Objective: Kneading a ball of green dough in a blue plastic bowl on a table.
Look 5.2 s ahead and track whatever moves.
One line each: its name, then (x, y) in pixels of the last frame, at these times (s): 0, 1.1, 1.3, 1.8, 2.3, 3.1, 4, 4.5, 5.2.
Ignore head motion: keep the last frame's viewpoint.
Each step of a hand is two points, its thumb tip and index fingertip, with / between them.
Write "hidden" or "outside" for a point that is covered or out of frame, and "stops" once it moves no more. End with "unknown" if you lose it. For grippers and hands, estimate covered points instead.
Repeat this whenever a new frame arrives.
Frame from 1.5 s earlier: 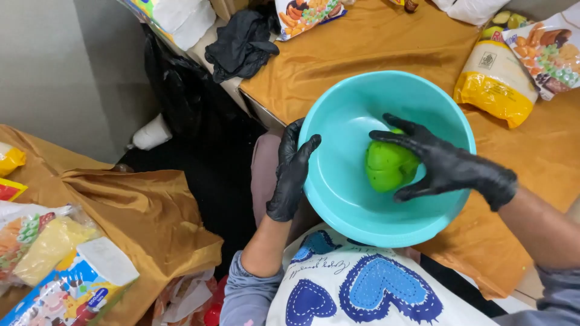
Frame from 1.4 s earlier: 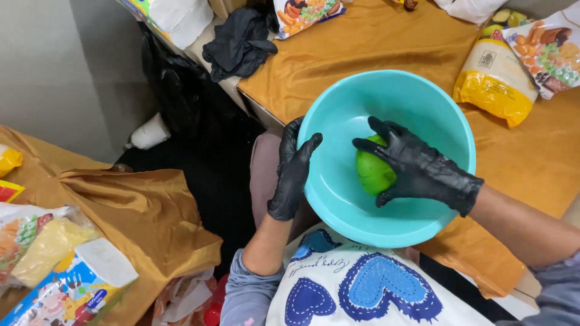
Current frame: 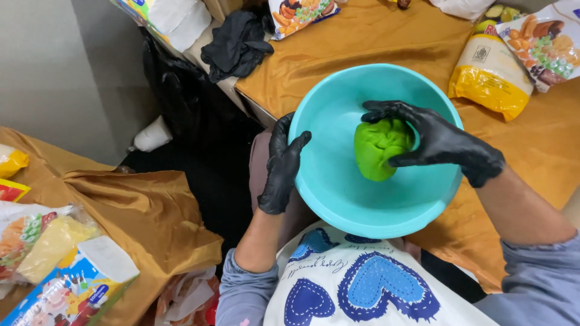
green dough ball: (382, 149) (364, 150) (370, 142) (360, 145) (366, 134) (368, 123) (358, 130) (372, 151) (359, 159)
left hand: (309, 129)/(300, 116) (307, 120)/(301, 107) (305, 119)/(298, 107) (312, 120)/(305, 109) (308, 125)/(294, 98) (403, 152)/(404, 128) (408, 148)/(396, 136) (370, 182)/(402, 172) (368, 189)/(374, 152)
right hand: (381, 168)/(369, 112) (349, 177)/(343, 136) (354, 150)/(356, 126) (343, 178)/(348, 110) (387, 153)/(382, 126) (430, 116)/(433, 81) (424, 121)/(428, 86) stops

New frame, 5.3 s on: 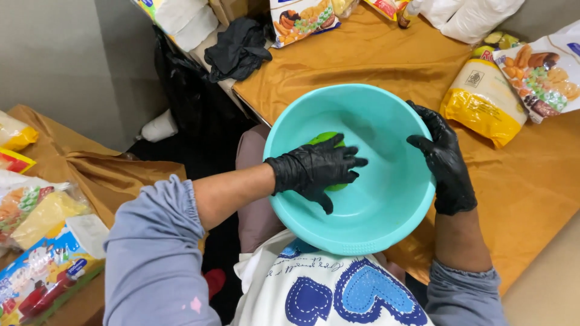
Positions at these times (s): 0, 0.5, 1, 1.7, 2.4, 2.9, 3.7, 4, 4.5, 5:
green dough ball: (328, 161) (350, 159) (337, 190) (353, 179) (358, 175) (326, 175) (348, 156) (333, 156) (348, 152) (333, 155)
left hand: (329, 215)/(353, 176) (371, 170)/(365, 144) (357, 218)/(357, 185) (357, 189)/(350, 168) (380, 200)/(383, 172) (311, 148)/(306, 111) (287, 152)/(279, 117) (286, 146)/(282, 111) stops
right hand: (404, 138)/(410, 106) (401, 140)/(407, 110) (399, 139)/(405, 110) (398, 140)/(404, 111) (400, 136)/(406, 107) (362, 156)/(365, 128) (361, 174)/(378, 129) (330, 186)/(325, 131) (348, 163)/(364, 124) (321, 168)/(323, 138)

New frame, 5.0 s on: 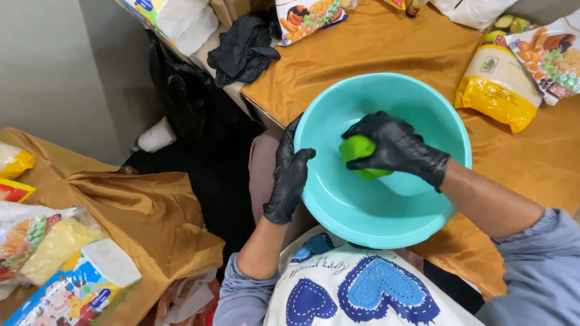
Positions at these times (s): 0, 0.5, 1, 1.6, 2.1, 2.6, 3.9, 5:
green dough ball: (365, 156) (359, 166) (381, 152) (372, 144) (368, 155) (385, 132) (374, 139) (377, 144)
left hand: (309, 147)/(304, 114) (310, 144)/(304, 113) (308, 145)/(301, 118) (307, 140)/(304, 117) (310, 136)/(303, 115) (305, 139)/(301, 115) (362, 130)/(334, 116) (370, 144)/(365, 120)
right hand: (349, 169)/(347, 137) (353, 201)/(342, 146) (390, 182)/(379, 111) (358, 156)/(364, 120) (362, 195)/(341, 132) (367, 145)/(381, 95) (393, 122)/(396, 104) (387, 148)/(390, 125)

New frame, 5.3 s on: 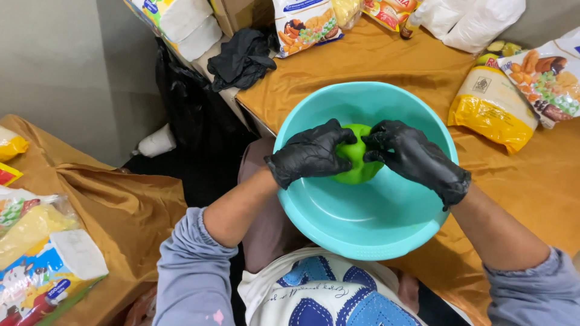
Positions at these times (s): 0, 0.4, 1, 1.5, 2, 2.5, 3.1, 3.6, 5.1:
green dough ball: (357, 154) (358, 155) (358, 146) (356, 154) (353, 158) (353, 134) (354, 151) (364, 145) (351, 158)
left hand: (353, 165)/(354, 143) (342, 151)/(336, 143) (350, 147)/(342, 120) (355, 160)/(355, 139) (343, 146)/(328, 154) (338, 147)/(330, 133) (342, 139)/(337, 133) (352, 149)/(343, 125) (334, 153)/(331, 140)
right hand: (368, 155)/(368, 152) (380, 158)/(376, 131) (386, 147)/(373, 129) (367, 152)/(365, 144) (378, 161)/(368, 125) (389, 150)/(366, 128) (368, 166)/(361, 167) (384, 156)/(383, 119) (369, 161)/(368, 128)

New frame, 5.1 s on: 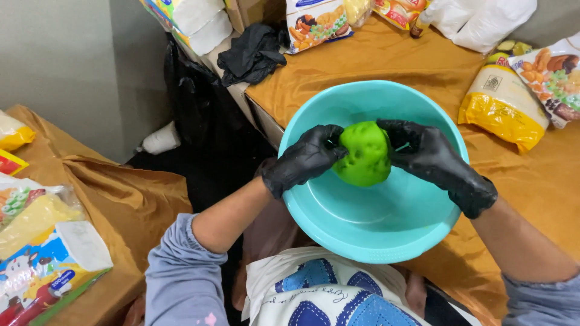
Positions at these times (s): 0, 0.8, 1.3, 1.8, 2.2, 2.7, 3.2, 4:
green dough ball: (363, 154) (364, 158) (362, 161) (359, 147) (359, 159) (353, 166) (358, 160) (354, 167)
left hand: (346, 148)/(343, 135) (359, 168)/(362, 157) (344, 156)/(336, 136) (349, 155)/(351, 153) (350, 158)/(343, 157) (343, 161)/(328, 137) (344, 150)/(346, 128) (357, 153)/(351, 142)
right hand: (382, 157)/(380, 124) (397, 171)/(366, 159) (390, 161)/(380, 136) (398, 157)/(388, 144) (383, 171)/(372, 175) (377, 168)/(363, 133) (368, 171)/(364, 156) (376, 180)/(376, 182)

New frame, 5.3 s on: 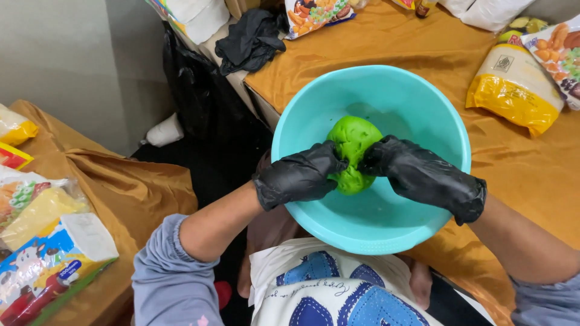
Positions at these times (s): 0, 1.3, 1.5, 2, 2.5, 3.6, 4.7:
green dough ball: (353, 154) (369, 145) (368, 154) (372, 158) (376, 135) (326, 123) (367, 120)
blue plastic bowl: (371, 159) (371, 159) (371, 159) (371, 159) (371, 159) (382, 147) (379, 156)
left hand: (339, 159)/(342, 142) (375, 159)/(379, 142) (375, 187)/(379, 173) (359, 149)/(357, 131) (360, 149)/(373, 132) (310, 146)/(303, 103) (310, 158)/(301, 116)
right hand: (384, 173)/(366, 159) (395, 150)/(385, 147) (396, 157)/(383, 150) (395, 148)/(383, 121) (406, 132)/(394, 133) (322, 151)/(327, 107) (358, 139)/(357, 93)

